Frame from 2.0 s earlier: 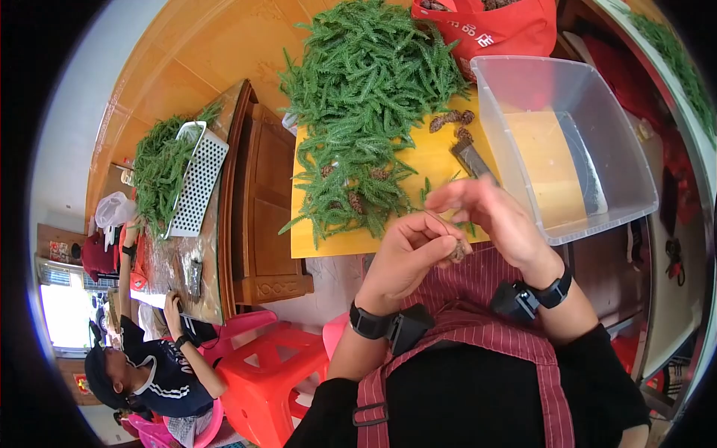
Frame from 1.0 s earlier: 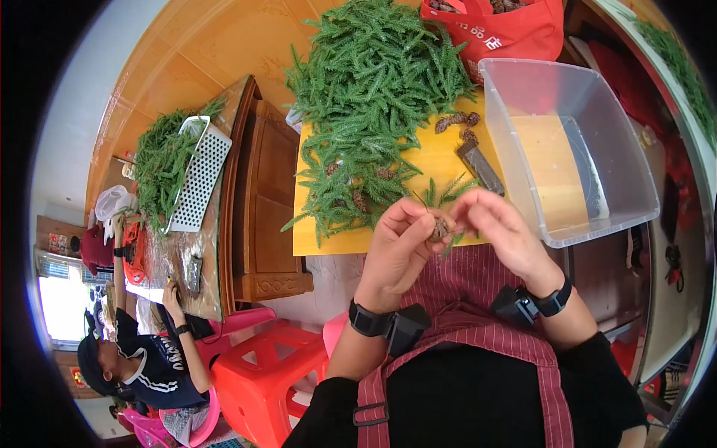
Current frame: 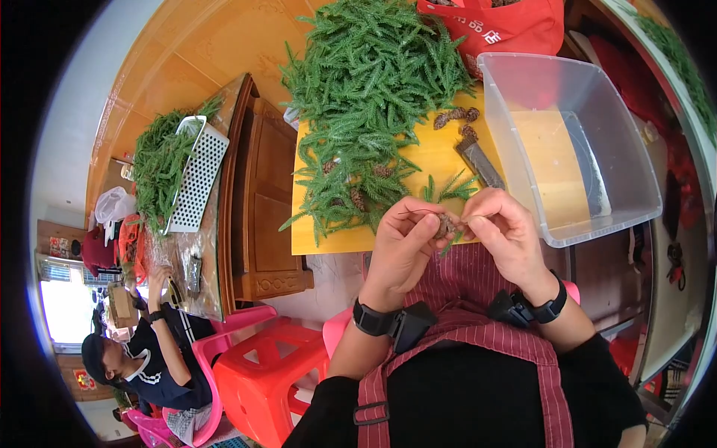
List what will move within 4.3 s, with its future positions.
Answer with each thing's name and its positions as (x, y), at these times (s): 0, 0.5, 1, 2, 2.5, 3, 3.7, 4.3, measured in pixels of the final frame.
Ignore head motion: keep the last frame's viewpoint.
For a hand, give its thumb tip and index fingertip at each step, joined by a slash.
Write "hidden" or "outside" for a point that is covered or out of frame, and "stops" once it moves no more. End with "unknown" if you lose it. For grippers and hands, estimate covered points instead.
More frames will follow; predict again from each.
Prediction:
small brown pine cone with wire: (444, 226) (447, 225) (448, 216) (439, 210) (435, 208) (444, 214) (447, 230) (447, 238)
left hand: (429, 216)/(436, 211) (427, 217)/(434, 207) (434, 207)/(441, 203) (441, 219)/(436, 192) (437, 216)/(429, 188) (443, 221)/(436, 195) (453, 233)/(452, 213) (456, 242)/(456, 223)
right hand: (470, 222)/(471, 224) (477, 224)/(476, 230) (474, 218)/(475, 214) (473, 222)/(473, 219) (468, 225)/(469, 224) (478, 219)/(479, 218) (475, 217)/(478, 213) (476, 196)/(456, 200)

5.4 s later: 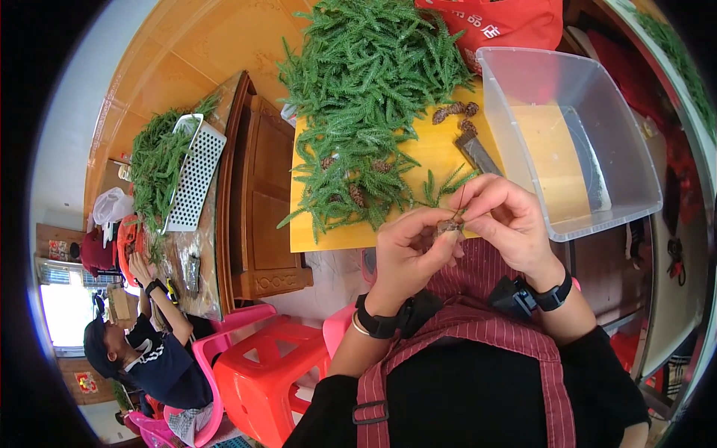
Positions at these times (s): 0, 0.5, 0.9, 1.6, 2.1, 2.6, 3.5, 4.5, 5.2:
small brown pine cone with wire: (448, 228) (450, 228) (448, 232) (445, 226) (444, 226) (443, 223) (449, 225) (442, 218) (449, 244)
left hand: (451, 234)/(455, 216) (457, 234)/(456, 218) (449, 232)/(453, 219) (445, 229)/(450, 214) (452, 230)/(447, 213) (451, 225)/(446, 208) (454, 232)/(450, 208) (443, 225)/(445, 206) (453, 251)/(457, 231)
right hand: (468, 223)/(470, 219) (469, 219)/(471, 219) (479, 210)/(473, 197) (469, 213)/(467, 205) (465, 223)/(464, 215) (465, 222)/(468, 216) (469, 216)/(470, 212) (472, 228)/(469, 216) (474, 242)/(479, 231)

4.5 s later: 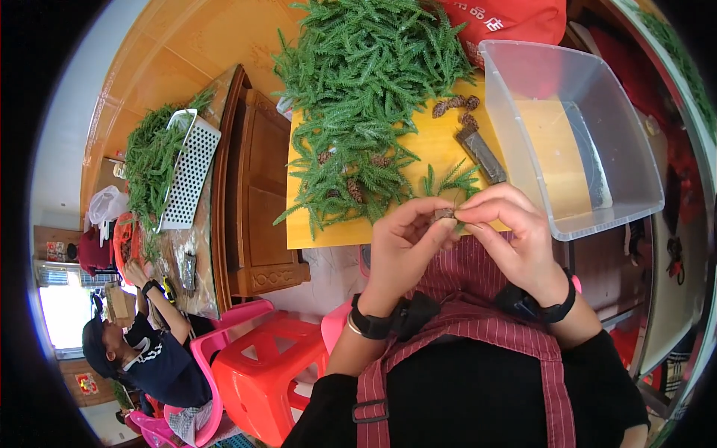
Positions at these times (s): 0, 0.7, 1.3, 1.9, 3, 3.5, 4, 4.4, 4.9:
small brown pine cone with wire: (445, 215) (452, 243) (456, 248) (456, 247) (445, 228) (446, 228) (448, 239) (450, 237) (453, 220)
left hand: (446, 223)/(447, 202) (456, 249)/(461, 228) (459, 257)/(465, 237) (460, 259)/(463, 237) (448, 232)/(447, 217) (455, 239)/(447, 211) (451, 247)/(451, 221) (462, 237)/(457, 222) (455, 232)/(450, 203)
right hand: (476, 225)/(474, 213) (478, 240)/(485, 230) (482, 247)/(489, 241) (485, 246)/(487, 240) (477, 225)/(478, 213) (476, 223)/(482, 216) (475, 235)/(479, 227) (479, 222)/(487, 218) (478, 225)/(477, 213)

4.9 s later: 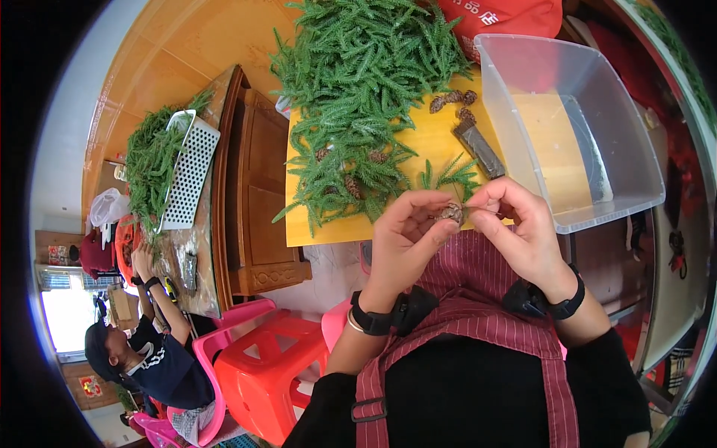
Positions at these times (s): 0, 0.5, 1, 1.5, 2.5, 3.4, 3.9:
small brown pine cone with wire: (450, 214) (453, 212) (451, 210) (446, 214) (487, 202) (504, 208) (500, 104)
small green pine sprig ring: (447, 184) (447, 184) (447, 184) (447, 184) (448, 192) (438, 198) (388, 191)
left hand: (452, 226)/(446, 197) (459, 222)/(454, 196) (456, 213)/(456, 195) (444, 211)/(447, 196) (438, 211)/(419, 192) (424, 201)/(417, 179) (404, 198)/(405, 159)
right hand: (475, 218)/(474, 206) (476, 208)/(476, 204) (475, 207)/(475, 202) (479, 200)/(477, 196) (488, 214)/(482, 191) (499, 223)/(493, 191) (490, 137)/(476, 65)

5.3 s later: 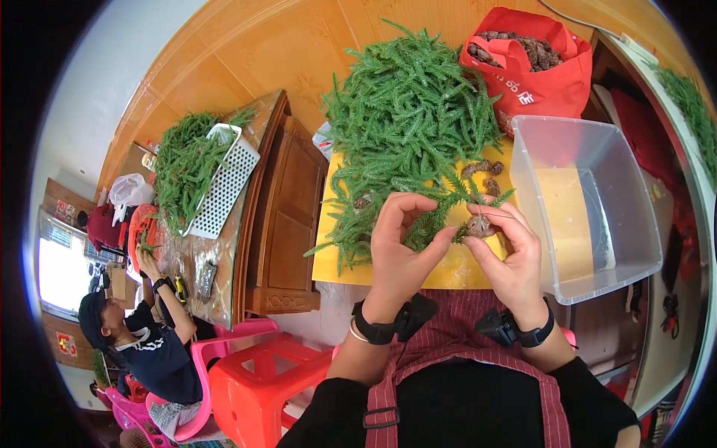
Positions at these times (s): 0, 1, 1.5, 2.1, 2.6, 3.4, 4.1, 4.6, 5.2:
small brown pine cone with wire: (479, 226) (483, 247) (488, 241) (492, 237) (498, 233) (505, 249) stops
small green pine sprig ring: (450, 213) (455, 234) (462, 253) (483, 264) (478, 269) (460, 245) (459, 244) (460, 245) (461, 250)
left hand: (449, 232)/(430, 205) (433, 240)/(426, 219) (454, 253)/(448, 206) (477, 282)/(470, 225) (474, 282)/(468, 264) (461, 267)/(461, 246) (453, 263)/(457, 248) (453, 260)/(458, 248) (450, 250)/(456, 244)
right hand: (469, 241)/(474, 210) (477, 264)/(474, 229) (488, 255)/(474, 241) (496, 246)/(479, 243) (497, 237)/(488, 234) (473, 261)/(492, 248) (473, 262)/(492, 249) (473, 261)/(492, 248) (480, 255)/(495, 246)

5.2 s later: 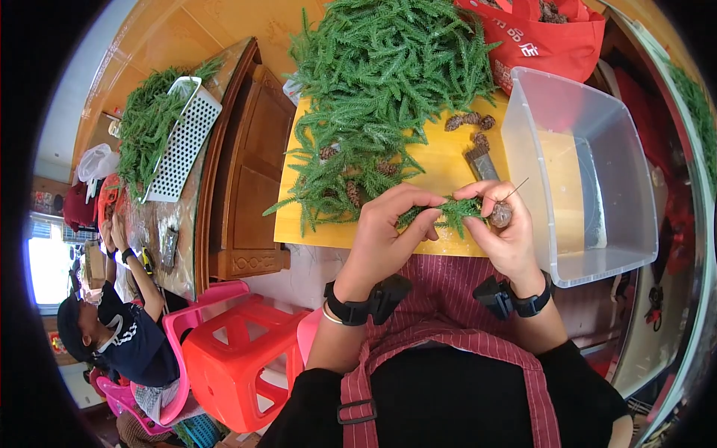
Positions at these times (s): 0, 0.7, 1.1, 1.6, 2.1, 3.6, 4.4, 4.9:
small brown pine cone with wire: (501, 214) (499, 211) (498, 212) (494, 228) (496, 223) (509, 202) stops
small green pine sprig ring: (445, 213) (441, 228) (442, 226) (439, 219) (439, 214) (458, 207) stops
left hand: (432, 212)/(439, 205) (433, 206)/(439, 207) (429, 206)/(438, 204) (446, 221)/(443, 206) (437, 222)/(432, 210) (453, 236)/(440, 211) (446, 236)/(450, 218) (443, 233)/(452, 212)
right hand: (467, 219)/(486, 211) (466, 217)/(483, 207) (467, 215)/(483, 208) (468, 220)/(481, 225) (463, 220)/(483, 218) (468, 223)/(496, 191) (471, 220)/(497, 193) (493, 207)/(500, 196)

